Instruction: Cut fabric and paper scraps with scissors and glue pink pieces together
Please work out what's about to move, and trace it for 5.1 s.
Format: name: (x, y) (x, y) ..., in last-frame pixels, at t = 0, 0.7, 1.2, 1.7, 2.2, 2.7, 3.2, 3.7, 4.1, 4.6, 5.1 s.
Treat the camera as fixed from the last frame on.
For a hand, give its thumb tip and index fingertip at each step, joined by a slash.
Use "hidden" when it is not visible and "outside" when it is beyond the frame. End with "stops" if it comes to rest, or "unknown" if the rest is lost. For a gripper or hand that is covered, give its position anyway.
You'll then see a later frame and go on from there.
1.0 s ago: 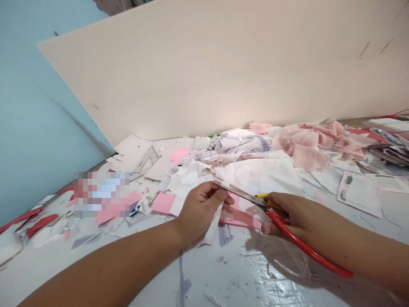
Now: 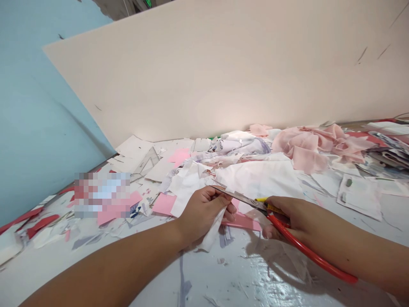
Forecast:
red and yellow scissors: (275, 217) (273, 216) (272, 215) (271, 214) (271, 201) (253, 180) (249, 176) (263, 160) (273, 152) (273, 154) (270, 155)
small white fabric piece: (215, 225) (213, 226) (213, 225) (213, 226) (213, 225) (219, 226) (219, 222) (236, 193) (241, 184) (238, 188) (239, 189)
left hand: (232, 192)/(230, 202) (234, 193)/(229, 202) (232, 192)/(228, 201) (230, 193)/(228, 202) (231, 192)/(229, 204) (239, 199)/(233, 210) (238, 196)/(233, 205) (236, 199)/(234, 206) (236, 197)/(232, 197) (226, 188)/(230, 202) (228, 204)/(227, 204)
right hand: (263, 226)/(276, 230) (265, 226)/(277, 230) (262, 224)/(278, 230) (260, 222)/(277, 228) (262, 214)/(280, 218) (240, 201)/(248, 196) (238, 192)/(245, 191) (251, 178)/(255, 180) (258, 168)/(263, 171) (256, 169)/(260, 170) (255, 170)/(260, 171)

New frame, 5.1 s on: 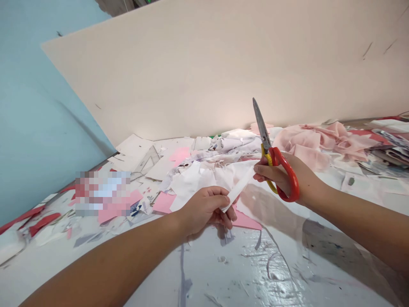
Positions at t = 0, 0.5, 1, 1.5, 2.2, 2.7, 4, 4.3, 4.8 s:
red and yellow scissors: (272, 153) (271, 156) (265, 166) (259, 174) (260, 176) (255, 178) (258, 177) (258, 169) (276, 192)
small white fabric piece: (240, 188) (241, 182) (237, 179) (229, 185) (222, 215) (219, 222) (222, 224) (221, 220) (220, 213)
left hand: (229, 203)/(228, 203) (230, 193)/(227, 192) (226, 181)/(230, 182) (215, 171)/(221, 174) (232, 189)/(234, 203) (236, 193)/(234, 208) (246, 196)/(237, 203) (236, 189)/(233, 198) (229, 187)/(230, 191)
right hand: (256, 169)/(261, 170) (255, 170)/(261, 169) (249, 177)/(257, 180) (244, 183)/(253, 190) (238, 192)/(244, 197) (240, 195)/(247, 192) (242, 195)/(250, 190) (242, 179)/(250, 182) (271, 216)/(274, 197)

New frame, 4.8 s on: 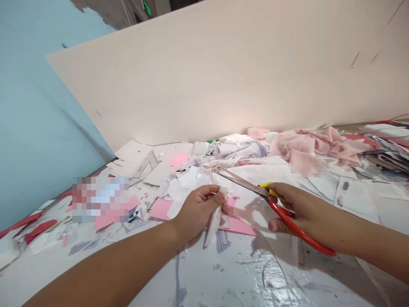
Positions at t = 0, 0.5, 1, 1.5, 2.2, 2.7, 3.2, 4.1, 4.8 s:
red and yellow scissors: (270, 197) (269, 212) (268, 214) (265, 214) (268, 216) (267, 215) (268, 216) (270, 218) (271, 192)
small white fabric piece: (215, 219) (216, 222) (216, 221) (216, 223) (215, 227) stops
left hand: (223, 192)/(225, 196) (225, 195)/(225, 198) (221, 194)/(223, 196) (223, 196)/(226, 201) (225, 200)/(229, 205) (227, 200)/(229, 206) (225, 201)/(229, 207) (226, 199)/(228, 207) (222, 192)/(222, 196)
right hand: (265, 222)/(268, 203) (270, 235)/(277, 218) (270, 239)/(277, 221) (261, 234)/(275, 224) (267, 229)/(271, 225) (267, 227)/(275, 226) (264, 226)/(271, 224) (262, 223)/(274, 227) (270, 201)/(278, 206)

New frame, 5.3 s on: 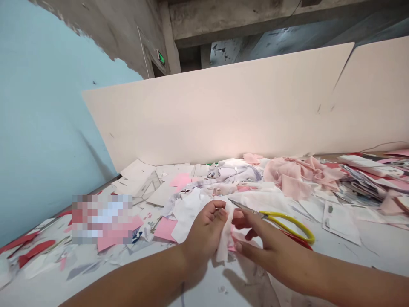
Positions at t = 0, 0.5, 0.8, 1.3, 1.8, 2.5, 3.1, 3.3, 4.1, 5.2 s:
small white fabric piece: (225, 232) (228, 221) (226, 217) (232, 221) (229, 217) (232, 217) (229, 217) (226, 216) (226, 211) (229, 218)
left hand: (226, 207)/(228, 208) (232, 213)/(227, 207) (235, 222)/(231, 216) (227, 214)/(221, 209) (221, 212)/(219, 211) (221, 207)/(220, 209) (214, 213)/(218, 213) (223, 212)/(218, 212) (220, 209)/(219, 214) (227, 211)/(222, 212)
right hand: (239, 238)/(233, 217) (225, 219)/(229, 214) (228, 234)/(240, 233) (232, 208)/(240, 213) (233, 207)/(237, 215) (236, 206)/(236, 202) (242, 211)/(238, 214) (235, 216)/(235, 214) (242, 204)/(235, 203) (233, 210)/(239, 218)

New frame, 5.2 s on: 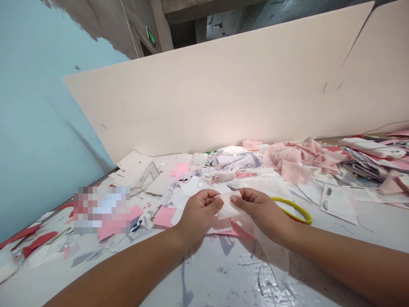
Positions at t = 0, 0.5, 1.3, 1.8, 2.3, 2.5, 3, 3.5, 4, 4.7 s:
small white fabric piece: (228, 205) (228, 205) (227, 206) (227, 204) (227, 200) (226, 200) (227, 197) stops
left hand: (225, 198)/(221, 199) (224, 198)/(219, 198) (225, 203)/(218, 205) (225, 202)/(216, 204) (224, 199)/(220, 201) (222, 198)/(219, 201) (222, 197)/(220, 200) (220, 194)/(215, 190) (218, 198)/(213, 192) (217, 200)/(216, 195)
right hand: (231, 196)/(238, 204) (231, 198)/(239, 204) (229, 197)/(235, 203) (228, 201)/(233, 202) (229, 195)/(235, 199) (231, 192)/(233, 197) (232, 194)/(238, 198) (235, 194)/(238, 191) (239, 196)/(236, 195) (240, 197)/(241, 195)

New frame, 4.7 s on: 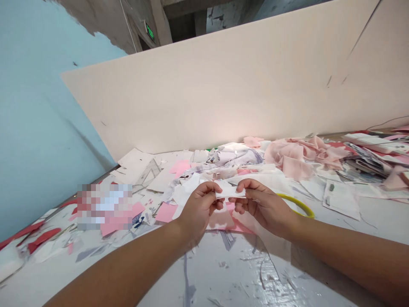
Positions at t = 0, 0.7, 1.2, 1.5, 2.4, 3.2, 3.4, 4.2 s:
small white fabric piece: (230, 193) (230, 196) (228, 194) (228, 196) (227, 192) (228, 199) (226, 198) (225, 208)
left hand: (219, 196)/(218, 192) (215, 192)/(219, 196) (223, 196)/(216, 192) (223, 199)/(217, 199) (221, 194)/(217, 192) (217, 196)/(218, 199) (223, 200)/(218, 202) (225, 213)/(226, 216)
right hand: (242, 193)/(243, 191) (242, 190)/(243, 197) (234, 196)/(234, 189) (234, 195)/(236, 198) (238, 191)/(237, 189) (240, 193)/(239, 197) (234, 193)/(236, 198) (238, 210)/(230, 214)

